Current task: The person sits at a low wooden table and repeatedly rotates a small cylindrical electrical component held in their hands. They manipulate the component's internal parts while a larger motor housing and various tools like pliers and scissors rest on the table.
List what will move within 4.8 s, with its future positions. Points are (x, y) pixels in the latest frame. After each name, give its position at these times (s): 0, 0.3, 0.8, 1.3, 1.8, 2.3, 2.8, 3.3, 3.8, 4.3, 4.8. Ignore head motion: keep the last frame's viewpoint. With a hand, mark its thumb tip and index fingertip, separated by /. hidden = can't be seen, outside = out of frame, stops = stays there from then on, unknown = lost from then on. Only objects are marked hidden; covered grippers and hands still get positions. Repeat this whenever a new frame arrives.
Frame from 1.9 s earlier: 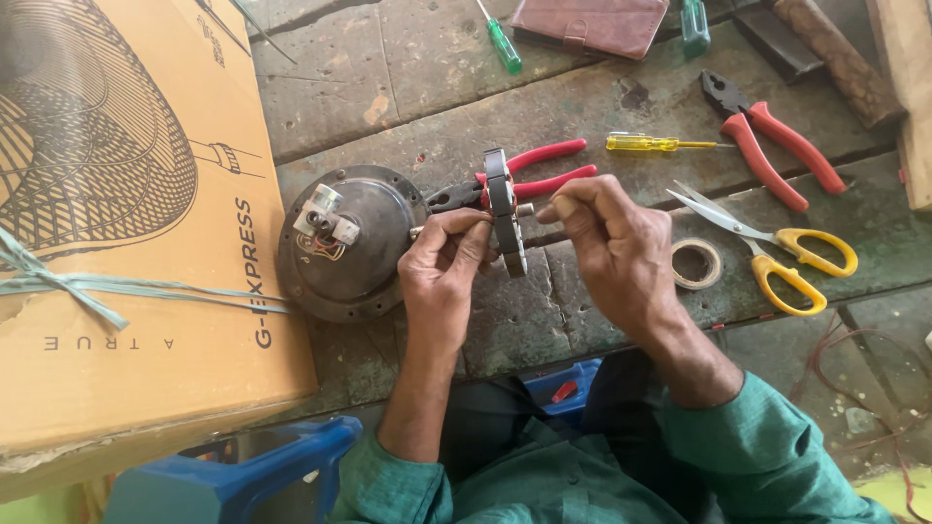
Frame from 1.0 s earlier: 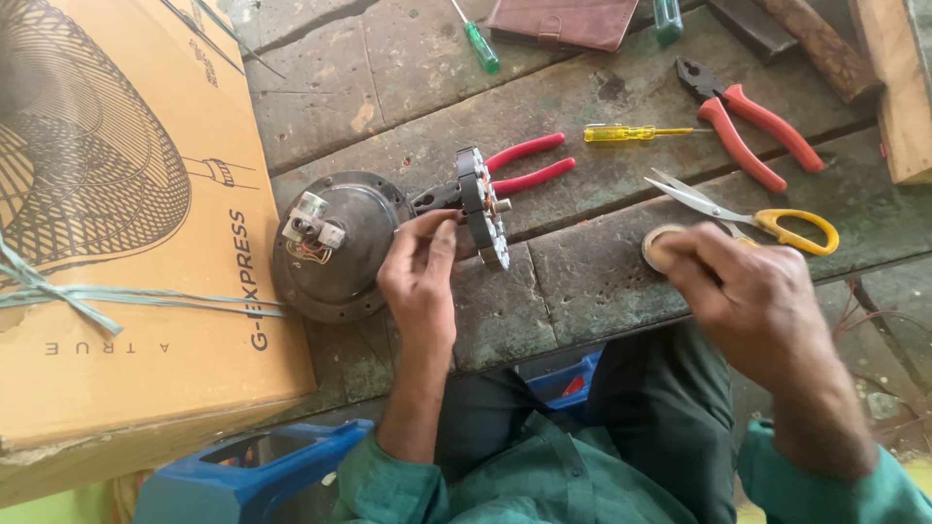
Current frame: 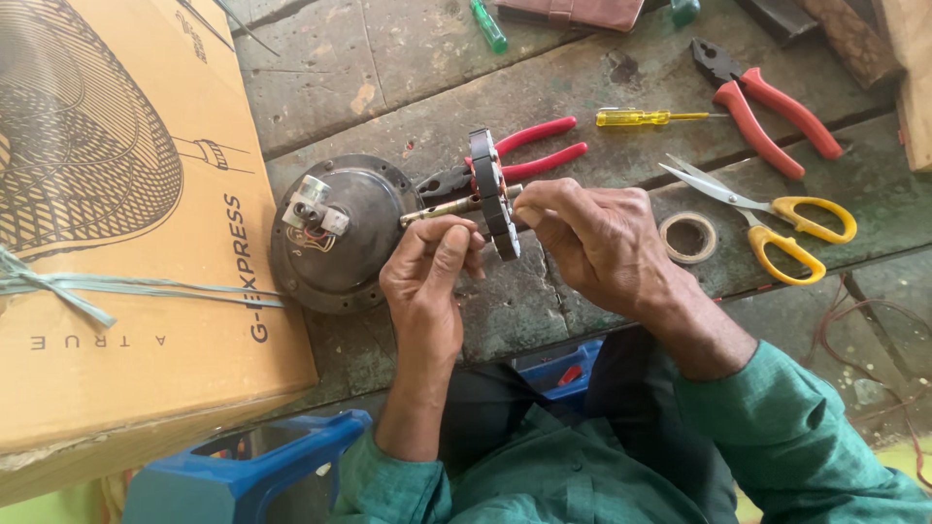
left hand: (456, 234)/(467, 227) (455, 215)/(466, 210) (461, 214)/(467, 209) (463, 214)/(465, 210) (436, 222)/(433, 213) (551, 278)/(547, 260) (463, 233)/(470, 225) (465, 214)/(472, 210) (470, 214)/(473, 210) (454, 208)/(460, 204) (576, 286)/(576, 262)
right hand: (527, 215)/(529, 198) (519, 205)/(521, 191) (534, 192)/(533, 186) (631, 175)/(639, 169) (656, 241)/(657, 230) (539, 240)/(533, 226) (516, 217)/(516, 205) (516, 203)/(518, 193) (591, 177)/(598, 177) (625, 220)/(628, 211) (588, 269)/(585, 251)

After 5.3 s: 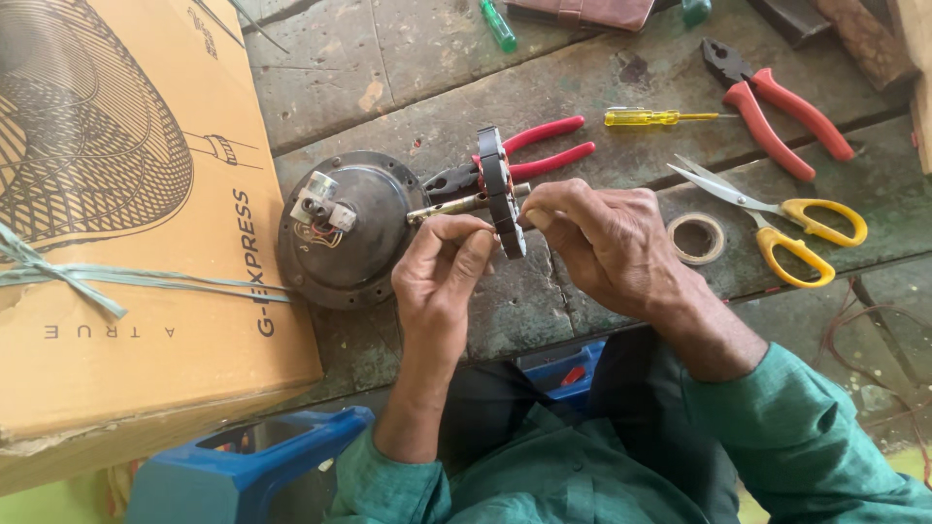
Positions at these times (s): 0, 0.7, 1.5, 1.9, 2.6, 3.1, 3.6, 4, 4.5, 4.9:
left hand: (485, 240)/(486, 230) (469, 215)/(472, 211) (475, 215)/(473, 210) (463, 214)/(464, 210) (579, 297)/(576, 270) (471, 231)/(476, 226) (472, 213)/(478, 211) (470, 210)/(474, 205) (469, 208)/(471, 203) (450, 236)/(444, 220)
right hand: (534, 218)/(537, 202) (527, 208)/(528, 195) (603, 179)/(605, 178) (626, 215)/(629, 207) (562, 248)/(553, 233) (526, 211)/(522, 193) (524, 199)/(529, 189) (535, 191)/(535, 183) (634, 195)/(640, 188) (675, 292)/(673, 274)

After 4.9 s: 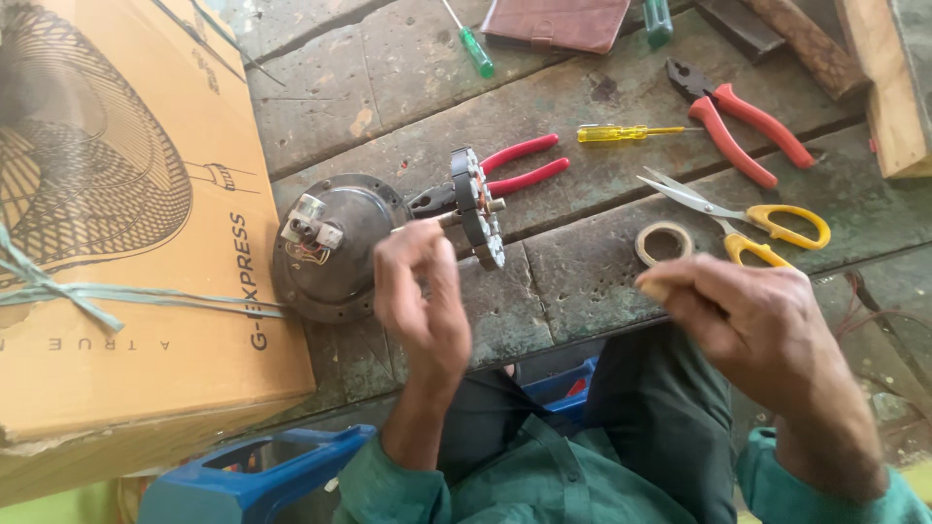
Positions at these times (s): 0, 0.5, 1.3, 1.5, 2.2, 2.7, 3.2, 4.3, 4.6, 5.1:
left hand: (439, 242)/(433, 227) (551, 291)/(546, 276) (459, 220)/(463, 219) (464, 220)/(467, 218) (462, 223)/(462, 222) (562, 274)/(563, 245) (476, 251)/(479, 242) (463, 221)/(466, 219) (468, 224)/(468, 220) (456, 221)/(456, 220)
right hand: (654, 291)/(651, 274) (524, 246)/(518, 231) (511, 212)/(516, 200) (517, 205)/(520, 198) (625, 195)/(634, 196) (633, 316)/(625, 296) (517, 231)/(510, 216) (513, 205)/(513, 199) (565, 191)/(560, 193) (621, 223)/(626, 219)

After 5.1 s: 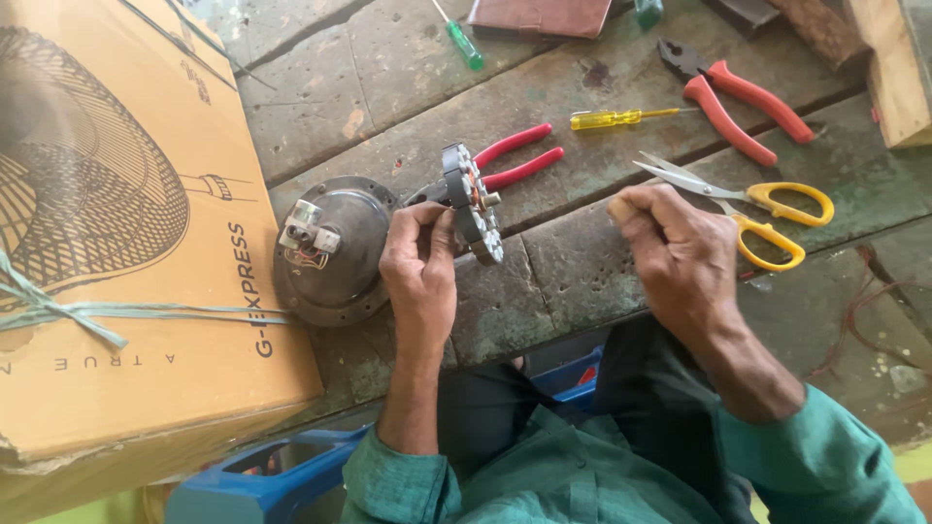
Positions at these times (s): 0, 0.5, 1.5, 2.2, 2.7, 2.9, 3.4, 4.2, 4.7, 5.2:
left hand: (449, 216)/(449, 215) (562, 266)/(561, 239) (451, 221)/(455, 217) (457, 217)/(458, 213) (444, 229)/(432, 213) (556, 254)/(551, 225) (450, 261)/(442, 253) (460, 233)/(467, 228) (456, 224)/(463, 224) (463, 219)/(467, 215)
right hand: (616, 209)/(621, 204) (610, 258)/(606, 249) (499, 204)/(499, 192) (584, 175)/(582, 175) (627, 263)/(626, 249) (632, 299)/(618, 280) (473, 275)/(455, 245) (510, 210)/(510, 198) (507, 208)/(506, 197) (512, 200)/(514, 194)

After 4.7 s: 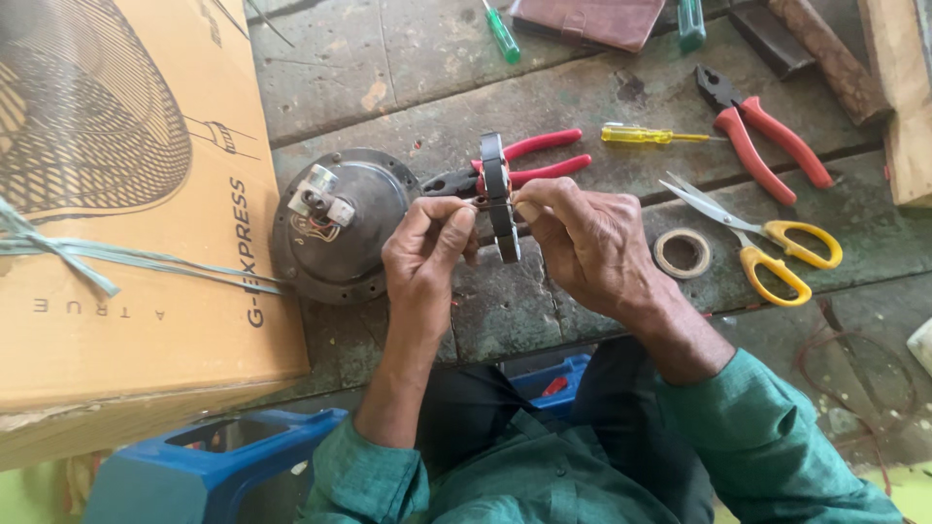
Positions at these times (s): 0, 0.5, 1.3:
right hand: (525, 206)/(527, 195) (533, 198)/(534, 193) (661, 236)/(664, 227)

